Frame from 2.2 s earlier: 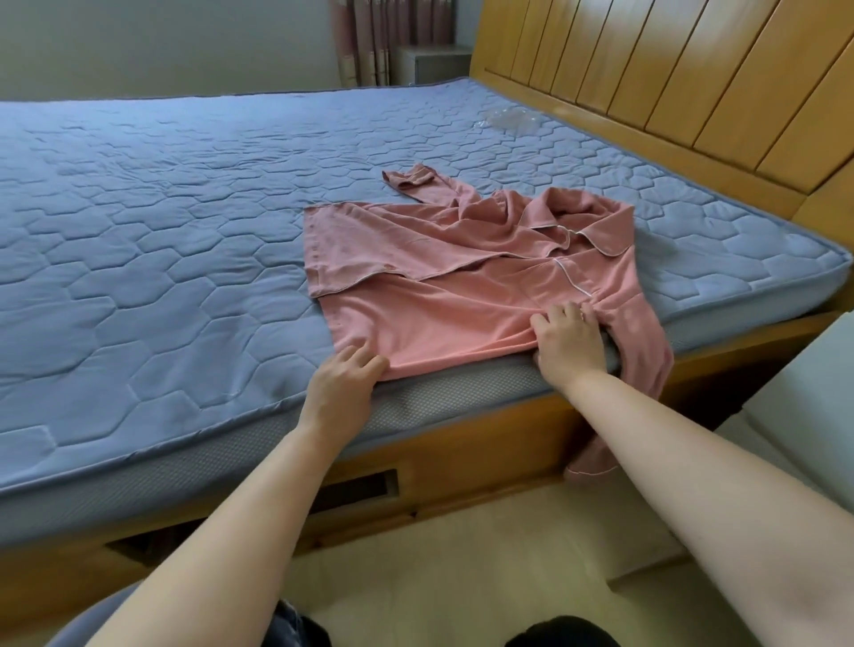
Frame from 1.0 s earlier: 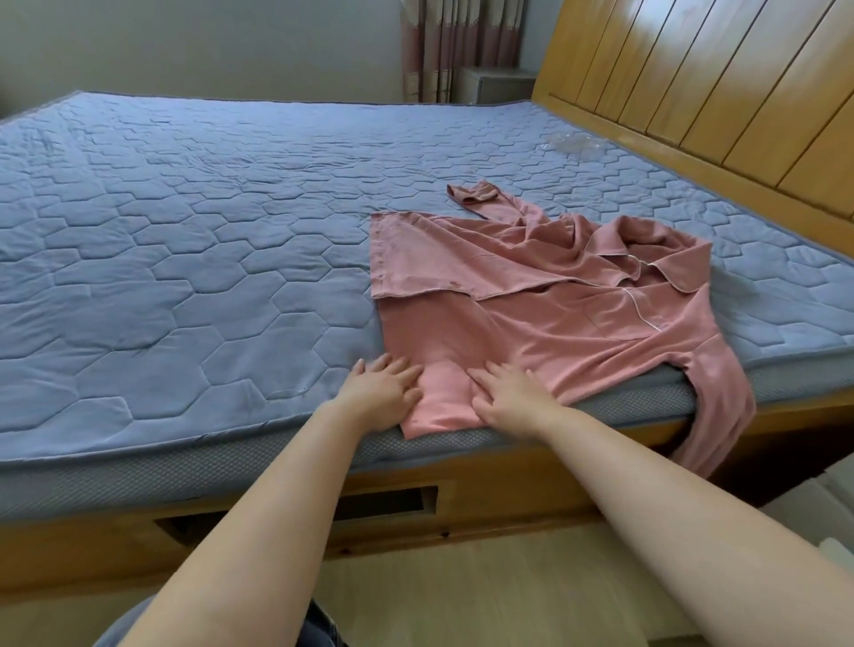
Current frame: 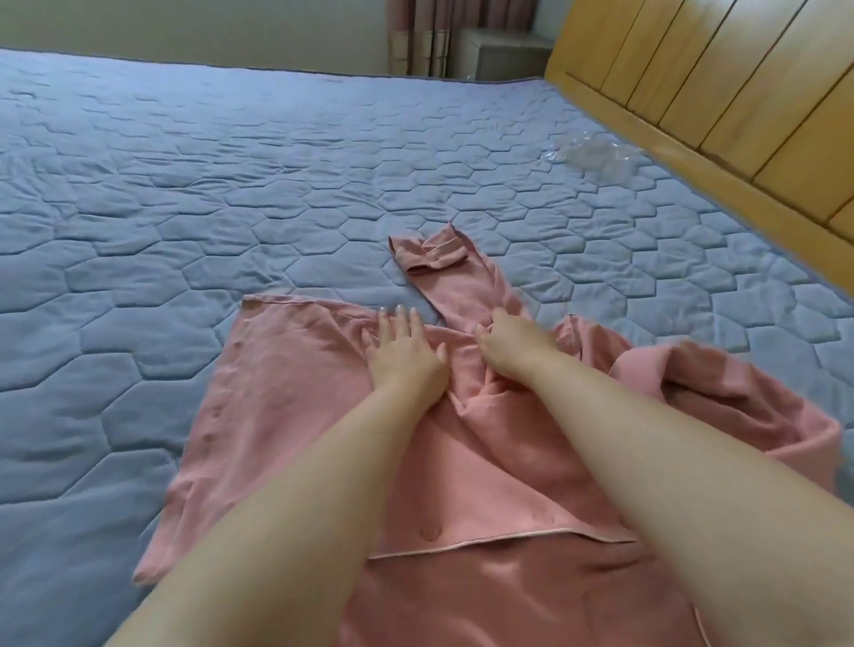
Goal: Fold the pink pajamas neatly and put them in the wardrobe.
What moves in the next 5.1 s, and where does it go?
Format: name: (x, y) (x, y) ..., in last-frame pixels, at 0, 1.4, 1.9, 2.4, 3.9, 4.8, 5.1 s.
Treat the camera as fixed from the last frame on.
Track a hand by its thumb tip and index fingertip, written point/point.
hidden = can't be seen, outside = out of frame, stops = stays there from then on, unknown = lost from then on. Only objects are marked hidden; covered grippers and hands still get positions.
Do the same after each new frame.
pink pajama shirt: (487, 500) (495, 479) (495, 481) (496, 478) (476, 483) (495, 496) (455, 490)
left hand: (440, 341)/(409, 305) (433, 342)/(409, 317) (435, 345)/(411, 319) (431, 350)/(409, 326) (359, 303)/(343, 279) (494, 409)/(489, 365) (669, 527)/(634, 454)
right hand: (480, 325)/(494, 320) (562, 261)/(574, 265) (523, 204)/(533, 229) (544, 181)/(530, 190) (505, 320)/(496, 289) (555, 410)/(560, 385) (702, 521)/(717, 484)

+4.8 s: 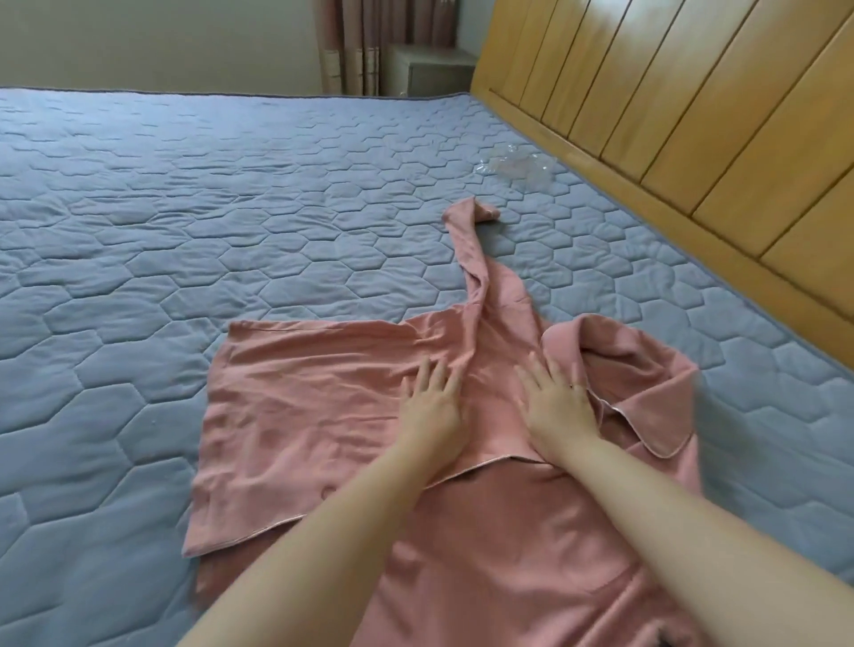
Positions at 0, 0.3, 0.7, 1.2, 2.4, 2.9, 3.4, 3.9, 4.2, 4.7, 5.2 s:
pink pajama shirt: (474, 467) (441, 466) (442, 472) (446, 476) (448, 481) (438, 475) (449, 479) (476, 510) (478, 536) (493, 565) (532, 644)
left hand: (468, 396)/(460, 359) (606, 471)/(580, 420) (608, 484)/(590, 431) (609, 484)/(594, 430) (610, 486)/(588, 439) (600, 484)/(580, 435) (620, 509)/(610, 448) outside/(677, 637) outside outside outside
right hand: (516, 392)/(520, 370) (632, 465)/(644, 436) (695, 446)/(697, 455) (741, 505)/(734, 498) (623, 343)/(627, 345) (658, 368)/(657, 368) (776, 520)/(735, 517) outside outside outside outside

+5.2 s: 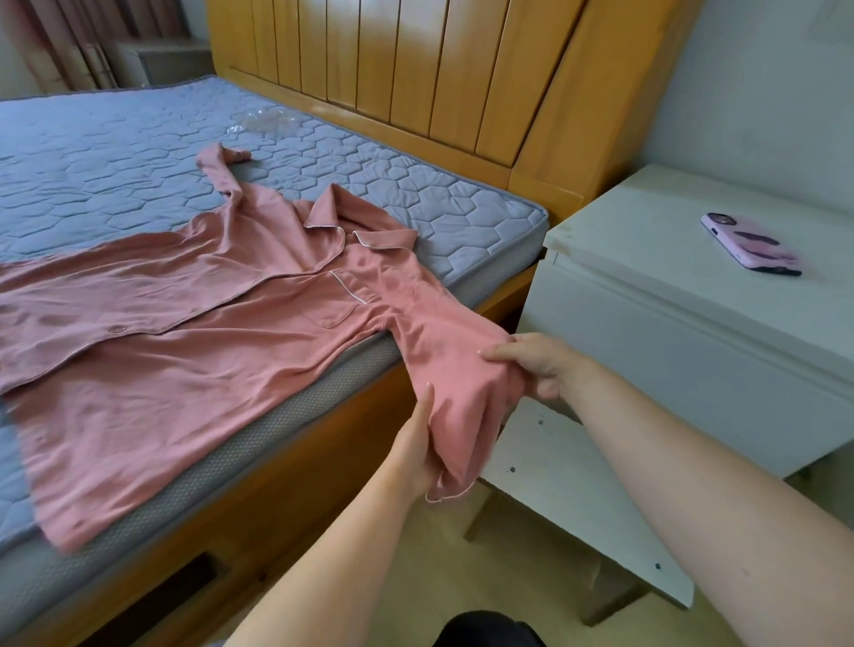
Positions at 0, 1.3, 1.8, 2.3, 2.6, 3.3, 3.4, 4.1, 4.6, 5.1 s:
pink pajama shirt: (233, 307) (235, 326) (231, 322) (227, 314) (210, 326) (218, 314) (212, 313) (196, 312) stops
left hand: (441, 383)/(456, 408) (521, 454)/(492, 425) (423, 430)/(432, 441) (293, 372)/(315, 369) (118, 402)/(121, 396) (53, 358)/(38, 344) (22, 350)/(22, 330) (255, 342)/(243, 311) (283, 358)/(280, 316) (296, 359)/(293, 348)
right hand: (474, 357)/(476, 352) (514, 359)/(501, 374) (472, 372)/(474, 365) (379, 331)/(371, 343) (302, 273)/(296, 283) (259, 351)/(257, 325) (270, 334)/(259, 321) (367, 308)/(355, 305) (337, 274)/(354, 282) (385, 248)/(389, 260)

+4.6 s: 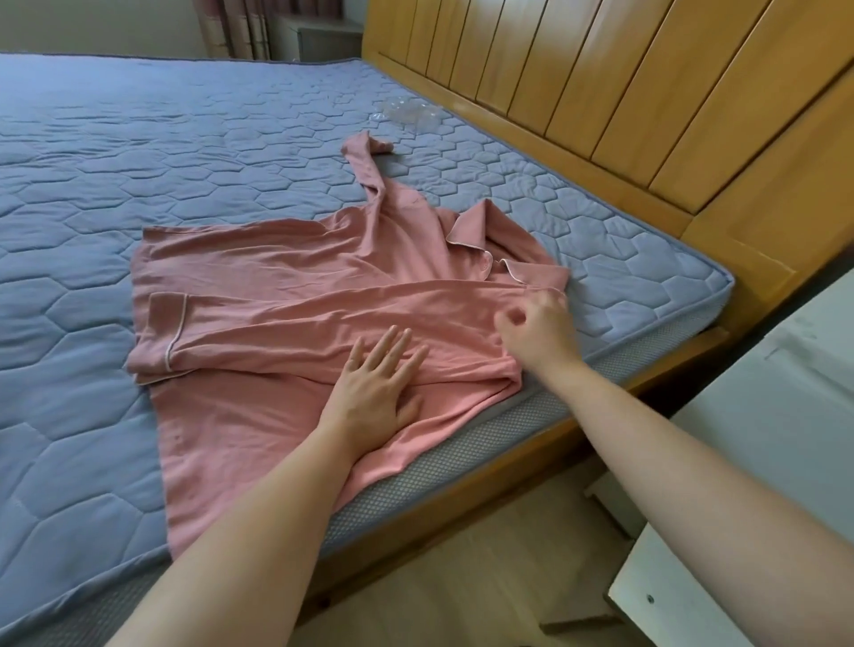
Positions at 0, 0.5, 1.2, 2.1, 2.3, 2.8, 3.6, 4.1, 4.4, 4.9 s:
pink pajama shirt: (340, 320) (343, 320) (344, 326) (353, 329) (357, 327) (370, 324) (366, 332) (363, 326) (358, 331) (356, 332)
left hand: (421, 394)/(423, 342) (439, 402)/(435, 387) (520, 376)/(529, 391) (486, 377)/(476, 342) (484, 375)/(467, 339) (339, 344)/(341, 339) (233, 275)/(209, 267) (330, 341)/(320, 304) (325, 348)/(307, 308) (325, 346)/(301, 304)
right hand: (498, 312)/(507, 320) (546, 286)/(546, 300) (532, 299)/(542, 310) (573, 341)/(569, 336) (500, 336)/(499, 309) (397, 335)/(406, 314) (370, 367)/(387, 342) (364, 366)/(381, 365) (370, 290)/(367, 280) (359, 284)/(356, 277)

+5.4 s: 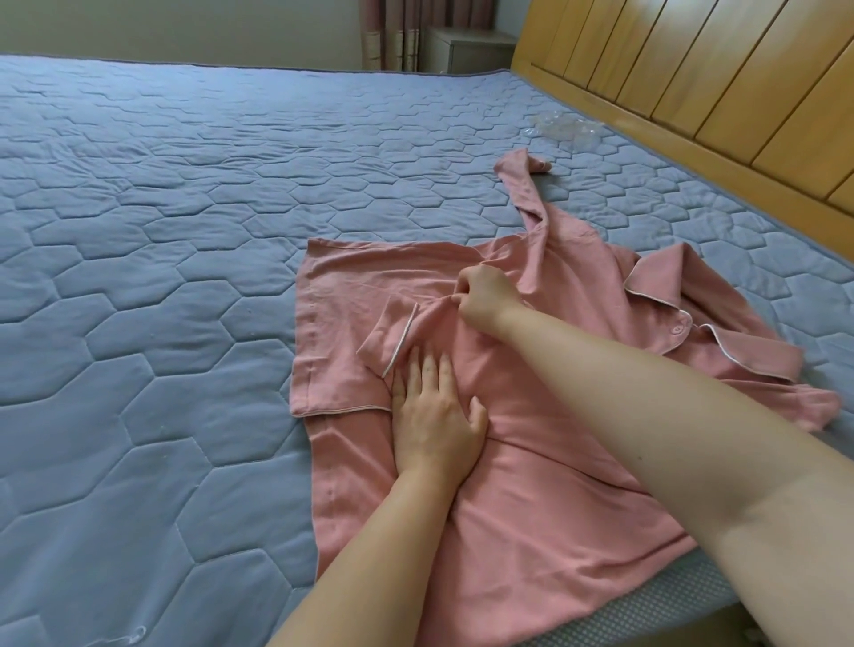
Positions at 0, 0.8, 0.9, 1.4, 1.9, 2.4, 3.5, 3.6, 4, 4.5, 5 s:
pink pajama shirt: (514, 387) (507, 389) (506, 382) (517, 386) (543, 418) (557, 421) (557, 417) (556, 417) (551, 417) (547, 402) (534, 403)
left hand: (474, 399)/(437, 358) (456, 385)/(430, 340) (457, 379)/(438, 337) (475, 463)/(463, 403) (499, 628)/(478, 567) (413, 537)/(414, 532) (388, 634)/(390, 625) (434, 624)/(419, 597) (412, 622)/(423, 640) (461, 513)/(461, 457) (494, 351)/(502, 306)
right hand: (451, 299)/(454, 301) (493, 350)/(482, 324) (507, 408)/(497, 365) (550, 483)/(553, 425) (554, 572)/(549, 540) (565, 527)/(581, 540) (603, 589)/(586, 574) (592, 584)/(587, 568) (592, 595)/(577, 604) (546, 526)/(533, 490) (563, 323)/(559, 322)

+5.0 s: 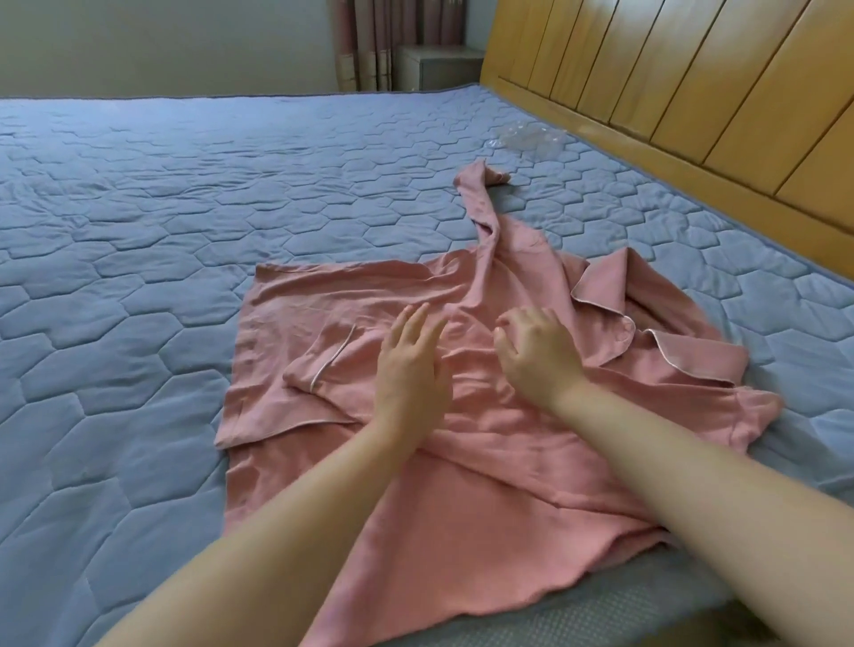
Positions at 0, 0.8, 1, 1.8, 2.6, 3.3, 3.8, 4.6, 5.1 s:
pink pajama shirt: (474, 407) (472, 381) (473, 374) (472, 346) (471, 378) (492, 403) (498, 404) (483, 383) (487, 374)
left hand: (432, 358)/(441, 315) (447, 283)/(436, 262) (444, 287)/(434, 271) (439, 284)/(432, 250) (410, 375)/(398, 340) (402, 462)/(392, 468) (320, 515)/(308, 520) (471, 292)/(471, 293) (474, 241)/(479, 251)
right hand: (499, 328)/(503, 327) (508, 216)/(517, 220) (484, 194)/(505, 208) (538, 218)/(520, 206) (522, 217)/(518, 201) (525, 410)/(539, 400) (503, 452)/(491, 464) (551, 271)/(575, 285) (579, 263)/(578, 248)

